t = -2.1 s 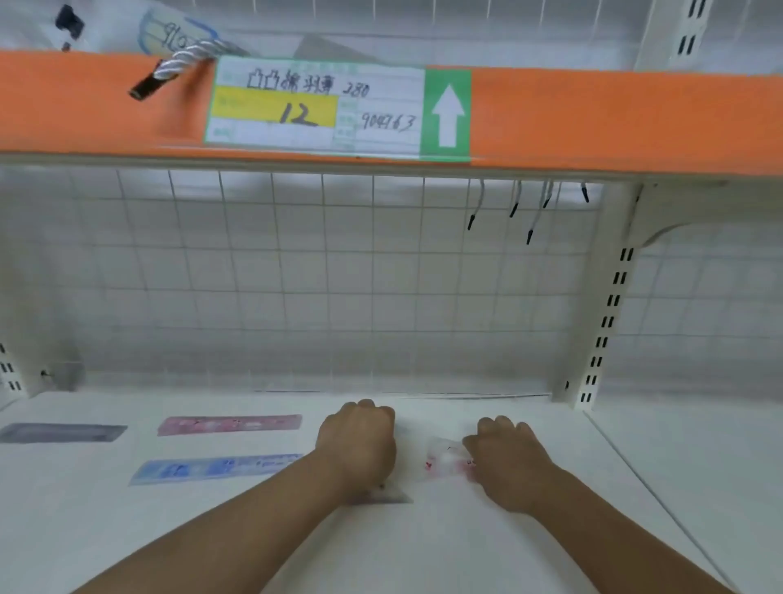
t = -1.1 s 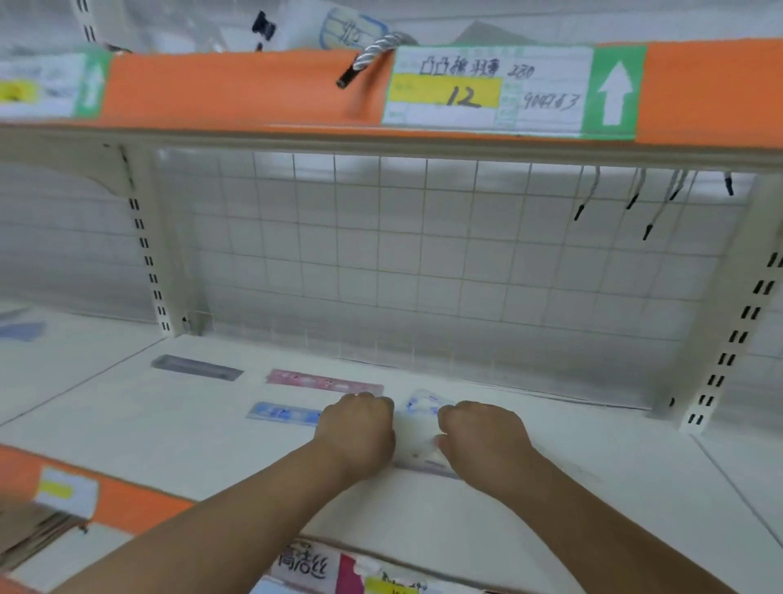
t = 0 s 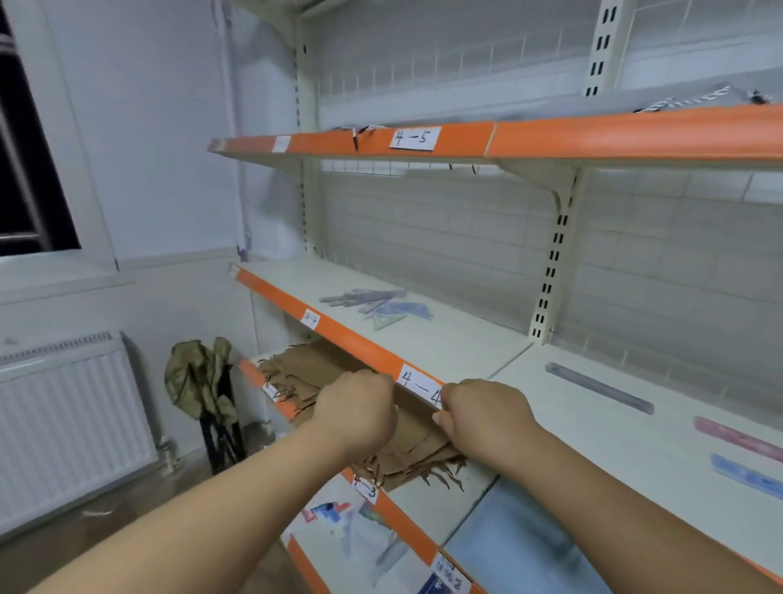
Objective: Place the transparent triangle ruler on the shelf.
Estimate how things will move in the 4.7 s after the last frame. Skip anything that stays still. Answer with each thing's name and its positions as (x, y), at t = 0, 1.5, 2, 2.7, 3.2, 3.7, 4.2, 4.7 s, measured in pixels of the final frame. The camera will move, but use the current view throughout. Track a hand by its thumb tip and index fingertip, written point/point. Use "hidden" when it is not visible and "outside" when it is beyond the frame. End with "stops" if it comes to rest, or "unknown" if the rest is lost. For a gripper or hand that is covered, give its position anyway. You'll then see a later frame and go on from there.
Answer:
transparent triangle ruler: hidden hidden hidden hidden (337, 282) (347, 290) (352, 293) (377, 309)
left hand: (391, 394)/(383, 400) (317, 282)/(320, 285) (332, 291)/(334, 292) (330, 291)/(336, 291) (332, 291)/(337, 294) (335, 293)/(338, 293) (338, 297)/(343, 292) (366, 308)/(366, 309)
right hand: (433, 402)/(443, 393) (353, 297)/(354, 297) (345, 298)/(355, 294) (341, 295)/(352, 302) (340, 282)/(346, 285) (350, 292)/(358, 277) (360, 302)/(368, 289) (375, 336)/(385, 324)

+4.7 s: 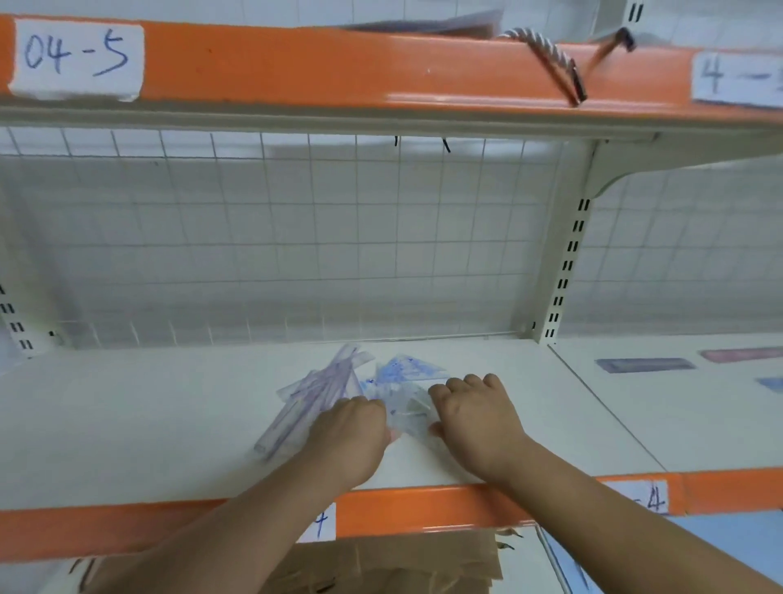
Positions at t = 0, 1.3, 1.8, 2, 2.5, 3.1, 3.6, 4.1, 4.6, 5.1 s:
transparent triangle ruler: (410, 410) outside outside outside outside outside outside outside outside outside
left hand: (395, 420)/(376, 418) outside outside outside outside outside outside outside outside outside
right hand: (446, 458)/(453, 429) outside outside outside outside outside outside outside outside outside/(782, 533)

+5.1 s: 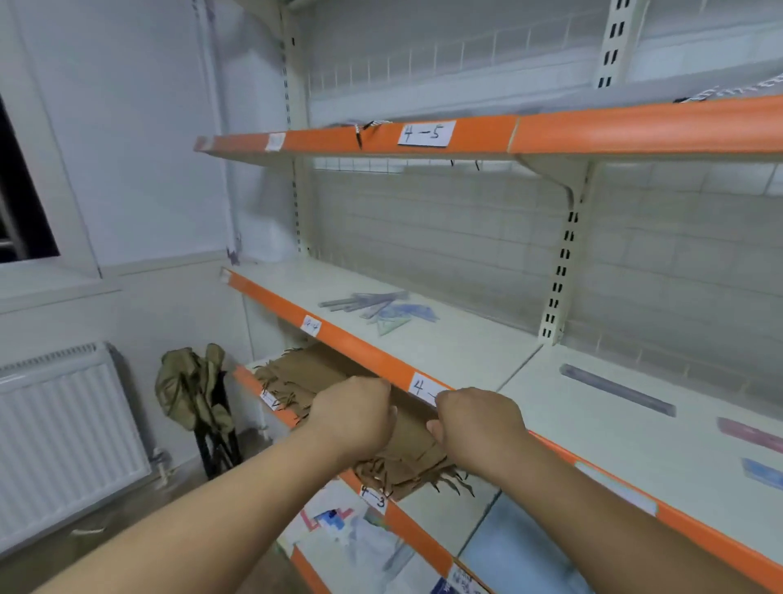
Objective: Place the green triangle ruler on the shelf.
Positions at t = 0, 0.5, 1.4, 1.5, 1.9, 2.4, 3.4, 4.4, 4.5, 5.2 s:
green triangle ruler: (390, 325) (390, 325) (390, 325) (390, 325) (381, 320) (397, 301) (421, 333) (667, 506) (683, 514) (612, 423)
left hand: (395, 391)/(379, 408) (306, 352)/(293, 365) (352, 303)/(349, 308) (354, 302)/(351, 308) (361, 303)/(358, 308) (381, 305)/(381, 301) (403, 335)/(410, 332) (549, 439)/(566, 450) (550, 442)/(564, 453) (547, 389)/(551, 401)
right hand: (426, 409)/(437, 398) (341, 353)/(352, 355) (377, 314)/(390, 316) (370, 320)/(392, 320) (385, 319)/(388, 329) (416, 303)/(404, 301) (421, 338)/(441, 333) (684, 526)/(730, 480) (697, 534)/(744, 485) (630, 440)/(653, 400)

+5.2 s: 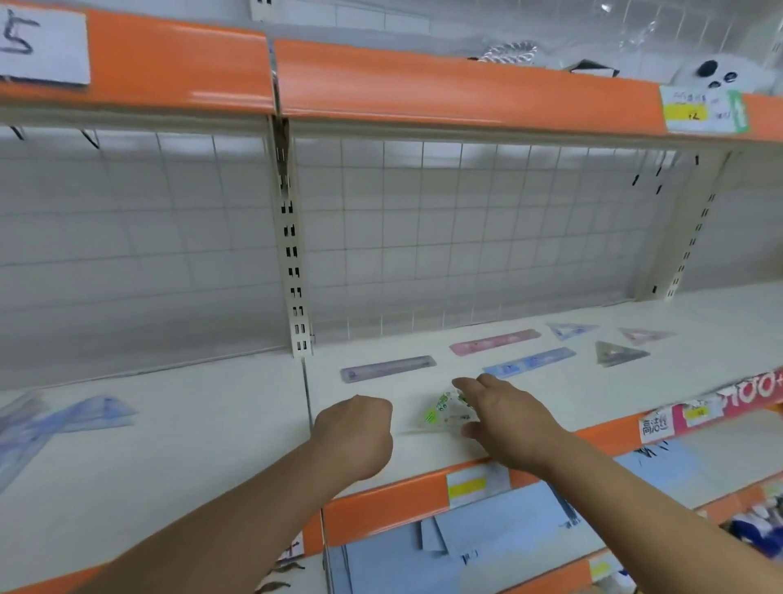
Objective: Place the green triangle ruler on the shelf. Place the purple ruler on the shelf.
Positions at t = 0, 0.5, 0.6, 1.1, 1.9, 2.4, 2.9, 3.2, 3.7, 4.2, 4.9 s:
green triangle ruler: (445, 414) (417, 398) (417, 398) (420, 399) (406, 409) (395, 417) hidden hidden hidden hidden hidden
left hand: (369, 418)/(375, 426) (359, 402)/(353, 411) (363, 399)/(354, 408) (367, 396)/(356, 404) (248, 463)/(237, 474) outside outside outside outside outside outside
right hand: (458, 417)/(448, 370) (433, 396)/(421, 378) (428, 400)/(422, 386) (423, 401)/(419, 389) (298, 458)/(285, 439) (57, 564)/(59, 530) outside outside outside outside outside

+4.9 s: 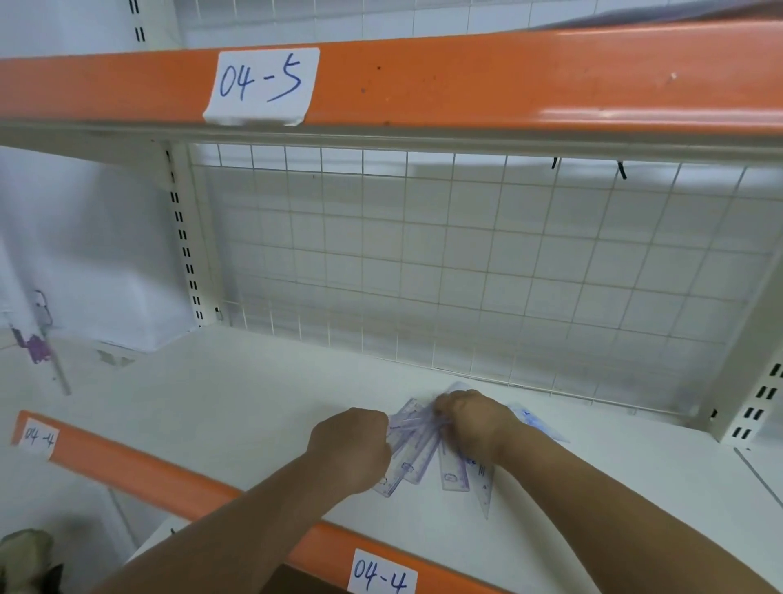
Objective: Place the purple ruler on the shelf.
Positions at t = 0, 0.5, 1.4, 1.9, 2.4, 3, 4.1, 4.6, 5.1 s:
purple straight ruler: (414, 419) (416, 408) (464, 417) (435, 475) (405, 439) (443, 436) outside outside outside
left hand: (383, 430)/(375, 436) (384, 419)/(377, 394) (386, 430)/(374, 390) (380, 418)/(394, 401) (340, 436)/(351, 428) (399, 441)/(398, 417) outside outside outside
right hand: (454, 424)/(438, 409) (466, 411)/(447, 413) (497, 435)/(469, 412) (420, 443)/(412, 445) (419, 413)/(427, 415) (490, 481)/(485, 464) outside outside outside

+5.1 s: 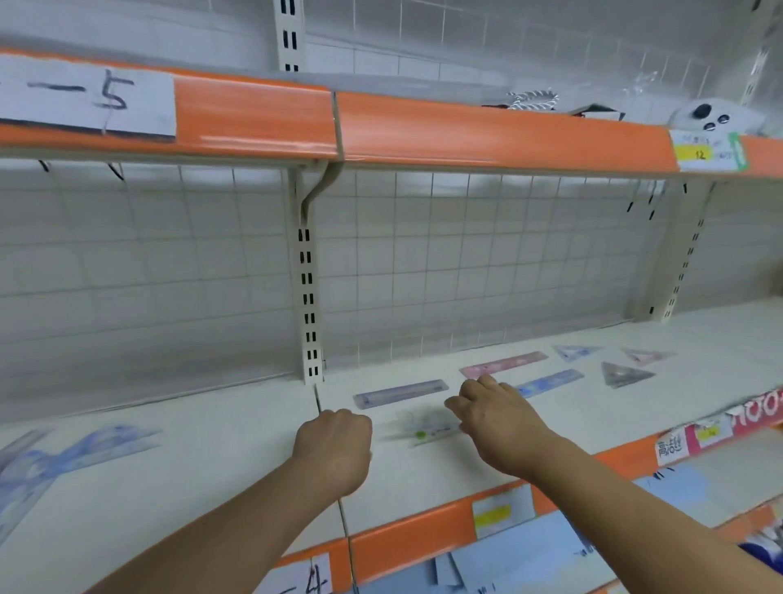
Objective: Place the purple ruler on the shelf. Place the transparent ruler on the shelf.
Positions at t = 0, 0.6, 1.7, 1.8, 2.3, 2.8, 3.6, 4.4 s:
purple straight ruler: (414, 424) (372, 407) (371, 410) (370, 409) (396, 390) (396, 390) (396, 390) hidden
left hand: (365, 437)/(357, 432) (356, 409)/(343, 408) (343, 418)/(327, 418) (340, 417)/(325, 417) (303, 437)/(284, 438) (149, 557)/(131, 562) outside outside
right hand: (467, 411)/(447, 394) (420, 388)/(407, 382) (412, 386)/(398, 387) (405, 387)/(398, 386) (339, 401)/(339, 404) (205, 499)/(208, 493) outside outside

